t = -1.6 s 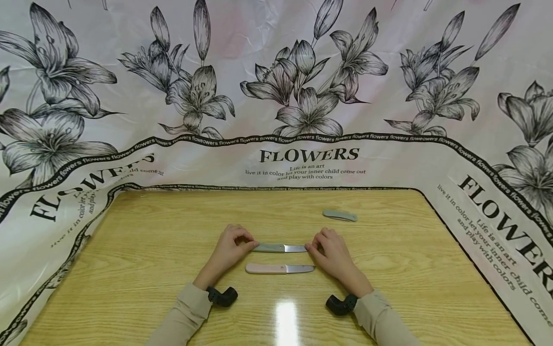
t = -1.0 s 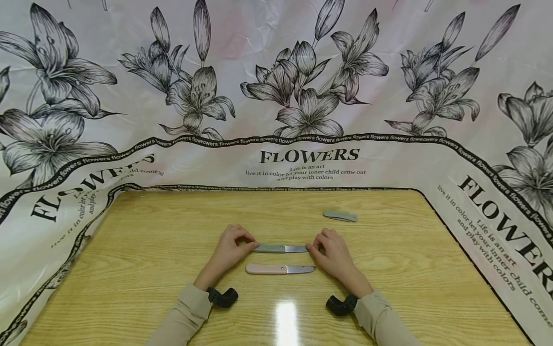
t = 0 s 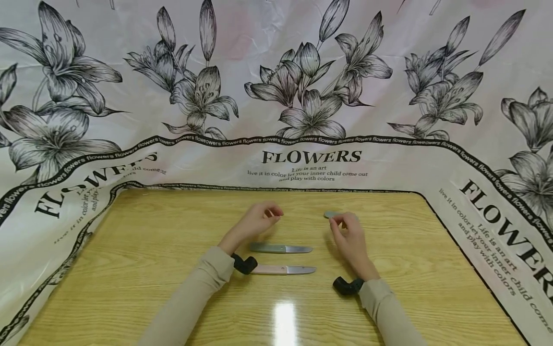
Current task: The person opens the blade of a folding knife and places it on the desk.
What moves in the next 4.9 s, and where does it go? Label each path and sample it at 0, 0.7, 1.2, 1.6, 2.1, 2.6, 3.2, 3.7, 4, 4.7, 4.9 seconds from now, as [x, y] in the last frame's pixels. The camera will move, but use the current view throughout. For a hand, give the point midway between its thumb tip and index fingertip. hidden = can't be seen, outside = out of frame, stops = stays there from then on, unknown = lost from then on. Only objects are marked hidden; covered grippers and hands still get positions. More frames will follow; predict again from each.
green folding knife: [337, 215] [337, 215] [343, 218] [343, 220] [344, 221] [344, 222] [341, 215] [317, 220] [303, 226] [285, 238] [283, 239]
left hand: [286, 216] [324, 206] [338, 213] [335, 221] [336, 217] [339, 218] [339, 210] [313, 211] [299, 217] [283, 234] [280, 237]
right hand: [336, 220] [352, 212] [351, 216] [351, 219] [351, 222] [350, 221] [354, 214] [328, 221] [315, 228] [304, 241] [302, 245]

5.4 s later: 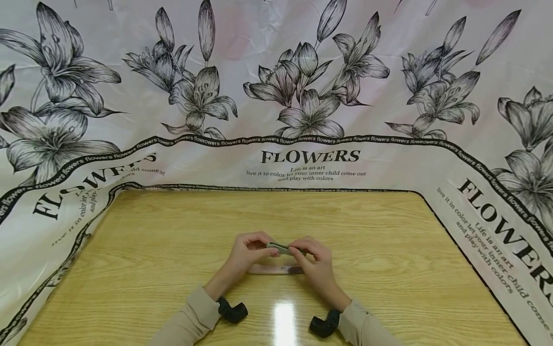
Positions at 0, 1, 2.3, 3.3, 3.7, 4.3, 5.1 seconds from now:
green folding knife: [281, 247] [283, 248] [285, 248] [287, 250] [287, 248] [283, 242] [278, 232]
left hand: [279, 249] [281, 252] [281, 251] [277, 252] [274, 248] [266, 240] [256, 229]
right hand: [295, 248] [295, 245] [299, 241] [307, 238] [315, 235] [318, 234] [310, 237]

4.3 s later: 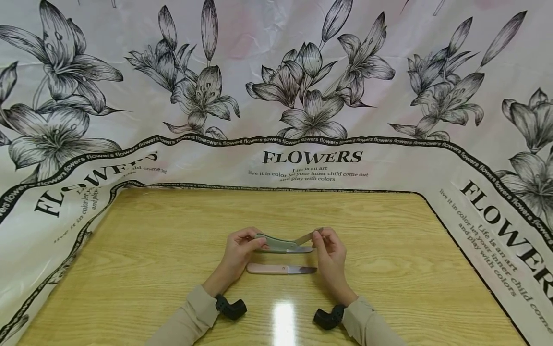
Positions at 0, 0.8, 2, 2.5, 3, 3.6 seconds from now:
green folding knife: [284, 243] [280, 233] [282, 222] [282, 224] [281, 230] [281, 230]
left hand: [268, 241] [257, 229] [262, 217] [263, 219] [263, 224] [263, 224]
right hand: [319, 235] [311, 238] [317, 222] [314, 225] [313, 231] [313, 232]

